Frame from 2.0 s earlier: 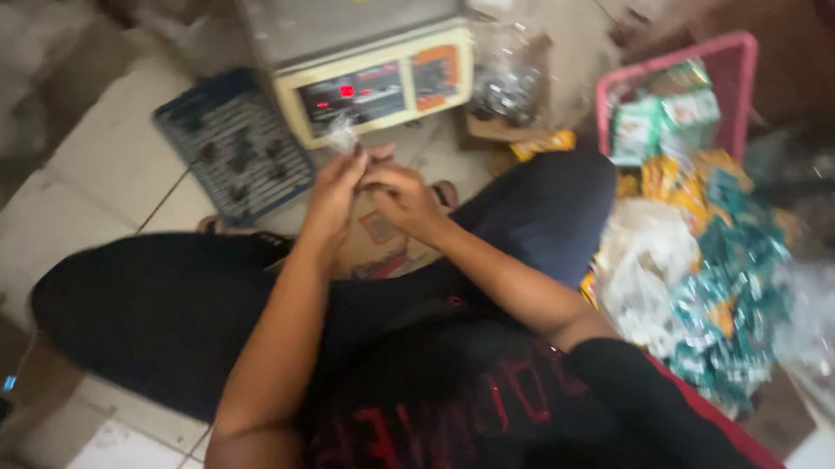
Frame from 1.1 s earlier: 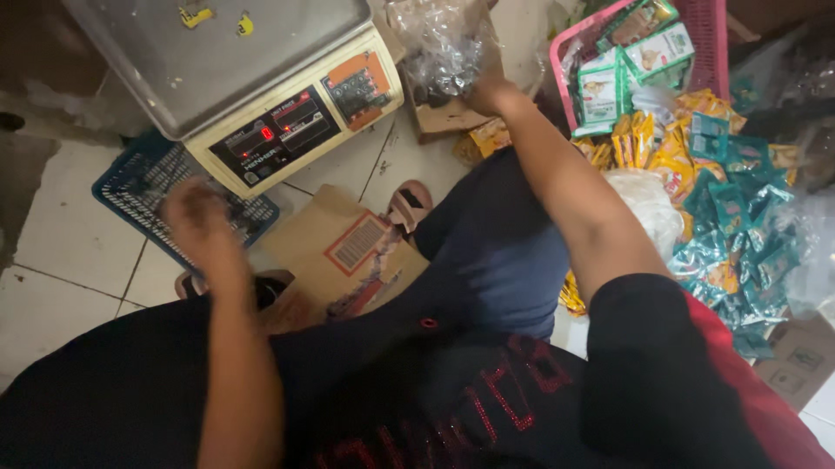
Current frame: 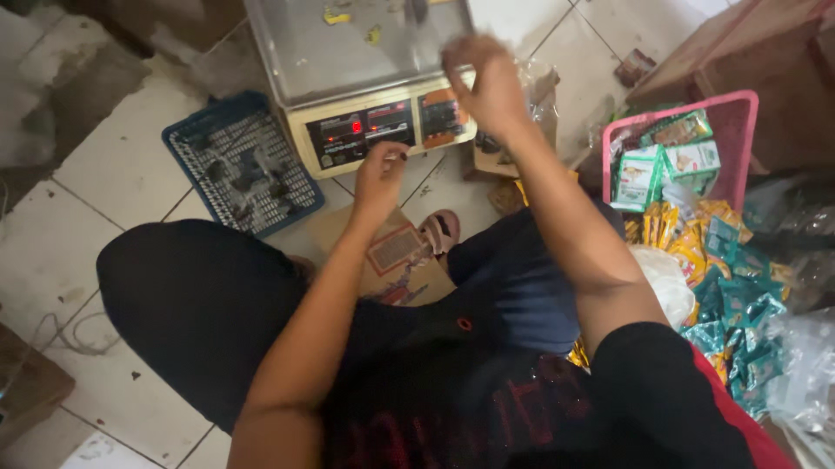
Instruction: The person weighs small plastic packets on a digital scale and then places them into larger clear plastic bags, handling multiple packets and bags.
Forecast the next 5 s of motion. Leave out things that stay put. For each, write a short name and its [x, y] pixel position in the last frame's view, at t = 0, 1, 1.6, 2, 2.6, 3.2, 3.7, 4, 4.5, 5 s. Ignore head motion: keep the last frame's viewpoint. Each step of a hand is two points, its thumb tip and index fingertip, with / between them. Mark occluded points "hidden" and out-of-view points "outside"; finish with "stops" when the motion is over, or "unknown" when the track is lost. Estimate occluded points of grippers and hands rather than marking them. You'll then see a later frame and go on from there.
small clear plastic packet of dark spice: [421, 20] [421, 56] [447, 186] [547, 294] [730, 389] [705, 383] [698, 377] [695, 359] [733, 355] [688, 297]
left hand: [401, 160]/[403, 149] [367, 141]/[364, 132] [439, 199]/[434, 171] [517, 306]/[518, 299] [724, 411]/[740, 386] [710, 373]/[716, 370] [697, 373]/[702, 363] [674, 363]/[684, 347] [701, 358]/[708, 323] [681, 302]/[680, 281]
right hand: [450, 67]/[449, 56] [433, 94]/[429, 92] [471, 179]/[453, 174] [589, 284]/[578, 279] [743, 387]/[738, 379] [702, 365]/[694, 361] [702, 370]/[700, 365] [740, 372]/[740, 370] [818, 355]/[819, 352] [744, 282]/[747, 282]

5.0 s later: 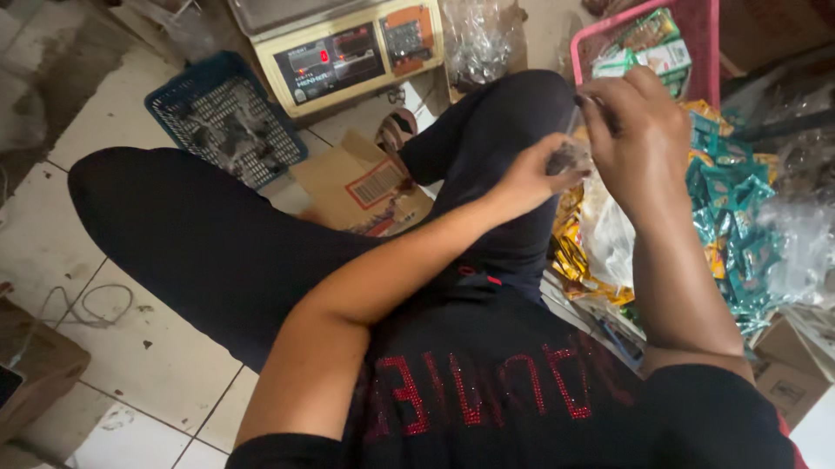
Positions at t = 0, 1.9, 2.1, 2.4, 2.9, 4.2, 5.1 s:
small clear plastic packet of dark spice: [569, 152] outside outside outside [362, 60] [451, 98] [634, 243]
left hand: [582, 175]/[579, 154] [290, 52]/[292, 42] [282, 47]/[282, 35] [306, 36]/outside [345, 85]/[346, 83] [444, 109]/[437, 109] [638, 246]/[626, 241]

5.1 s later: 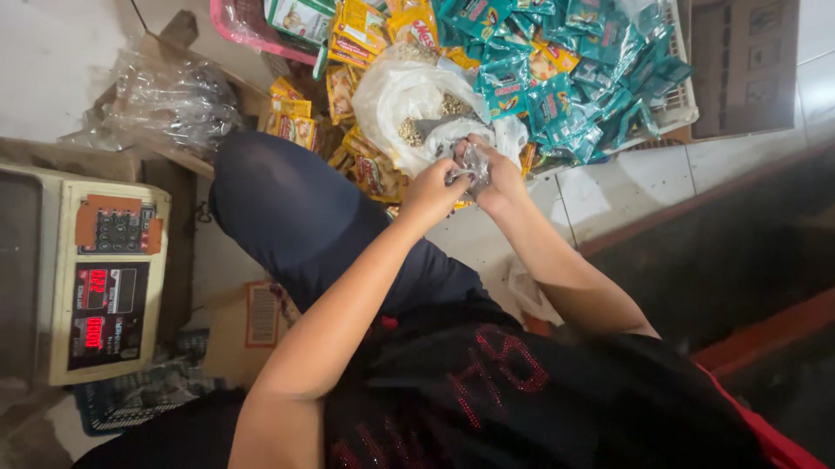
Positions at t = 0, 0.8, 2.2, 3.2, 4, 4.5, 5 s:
small clear plastic packet of dark spice: [470, 167] [461, 145] [399, 133] hidden outside [6, 347] [126, 337]
left hand: [470, 181]/[460, 178] [455, 156]/[450, 154] [378, 156]/[393, 151] [14, 374]/outside [57, 352]/[43, 343] [49, 356]/outside [147, 339]/[143, 329]
right hand: [478, 146]/[471, 137] [476, 124]/[471, 108] [442, 124]/[428, 83] unknown

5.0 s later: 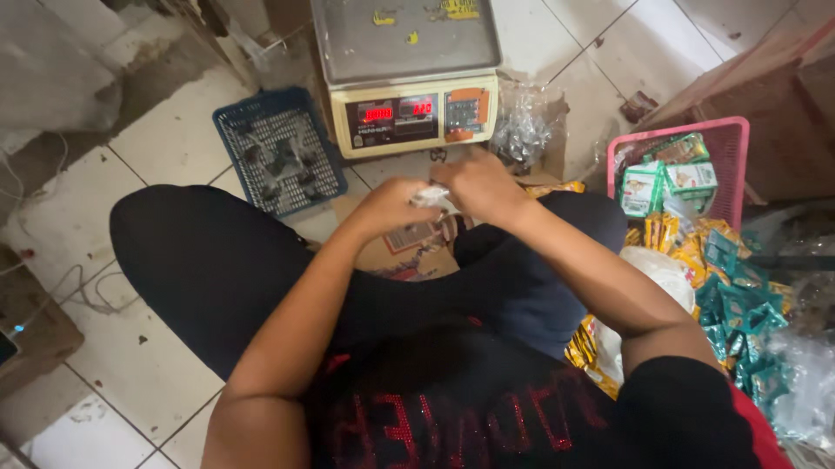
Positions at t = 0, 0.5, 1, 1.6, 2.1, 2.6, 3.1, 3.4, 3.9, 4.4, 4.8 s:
small clear plastic packet of dark spice: [432, 197] [439, 166] [430, 201] [422, 167] [434, 170] [435, 170] [446, 173] [437, 185] [429, 167] [379, 172] [378, 168]
left hand: [430, 208]/[427, 201] [424, 169]/[418, 162] [432, 198]/[440, 193] [418, 161]/[416, 152] [432, 175]/[425, 173] [429, 177]/[431, 165] [439, 182]/[442, 169] [431, 173]/[432, 169] [420, 161]/[423, 153] [369, 156]/[371, 154] [320, 133]/[321, 126]
right hand: [446, 190]/[436, 179] [469, 168]/[463, 176] [448, 187]/[442, 182] [426, 181]/[431, 164] [438, 173]/[443, 167] [444, 177]/[443, 162] [449, 174]/[454, 169] [443, 184]/[447, 174] [426, 177]/[432, 165] [396, 209]/[395, 198] [419, 200]/[424, 162]

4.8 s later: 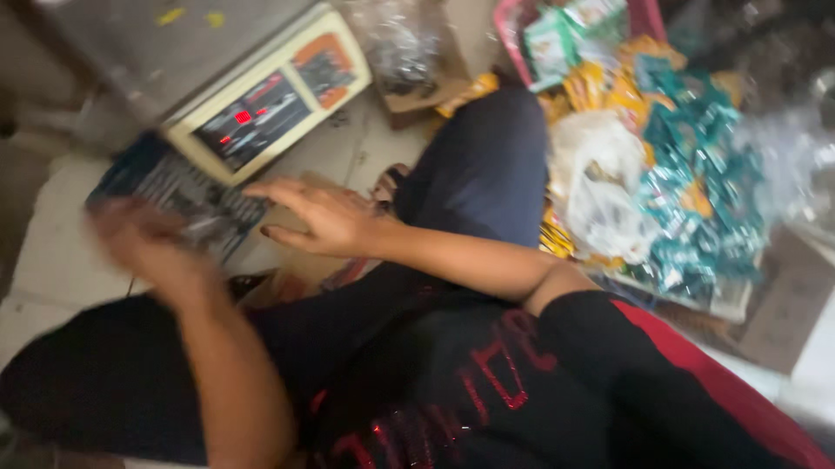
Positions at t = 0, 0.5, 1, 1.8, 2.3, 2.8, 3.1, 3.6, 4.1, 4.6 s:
small clear plastic packet of dark spice: hidden hidden hidden [197, 25] [197, 25] [217, 93] [302, 171] [495, 250] [629, 262] [623, 255]
left hand: [127, 212]/[123, 204] [163, 203]/[113, 183] [231, 182]/[213, 156] [229, 167]/[209, 148] [182, 162]/[147, 150] [234, 173]/[170, 142] [314, 207]/[318, 199] [478, 286]/[483, 273] [638, 285]/[630, 270] [655, 264]/[645, 250]
right hand: [272, 232]/[251, 191] [346, 113]/[340, 93] [390, 62]/[389, 40] [265, 54]/[243, 31] [242, 7]/outside [222, 71]/[219, 69] [282, 138]/[282, 133] [561, 214]/[544, 215] [647, 256]/[637, 247] [642, 246]/[631, 240]

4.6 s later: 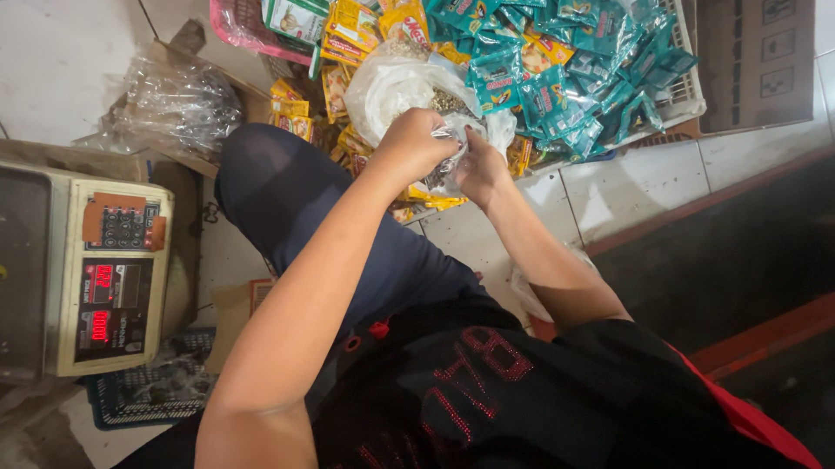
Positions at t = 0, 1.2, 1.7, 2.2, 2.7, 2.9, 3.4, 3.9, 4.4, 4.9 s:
small clear plastic packet of dark spice: [447, 151] [458, 161] [436, 144] [369, 143] [68, 292] outside outside outside outside outside
left hand: [455, 147]/[445, 138] [447, 174]/[444, 166] [422, 154]/[428, 153] [350, 145]/[358, 138] [62, 292]/[64, 276] [4, 316]/outside outside outside outside [1, 324]/outside
right hand: [469, 130]/[458, 130] [476, 127]/[464, 130] [474, 118]/[467, 127] [395, 142]/[393, 122] [17, 304]/outside outside outside outside outside outside

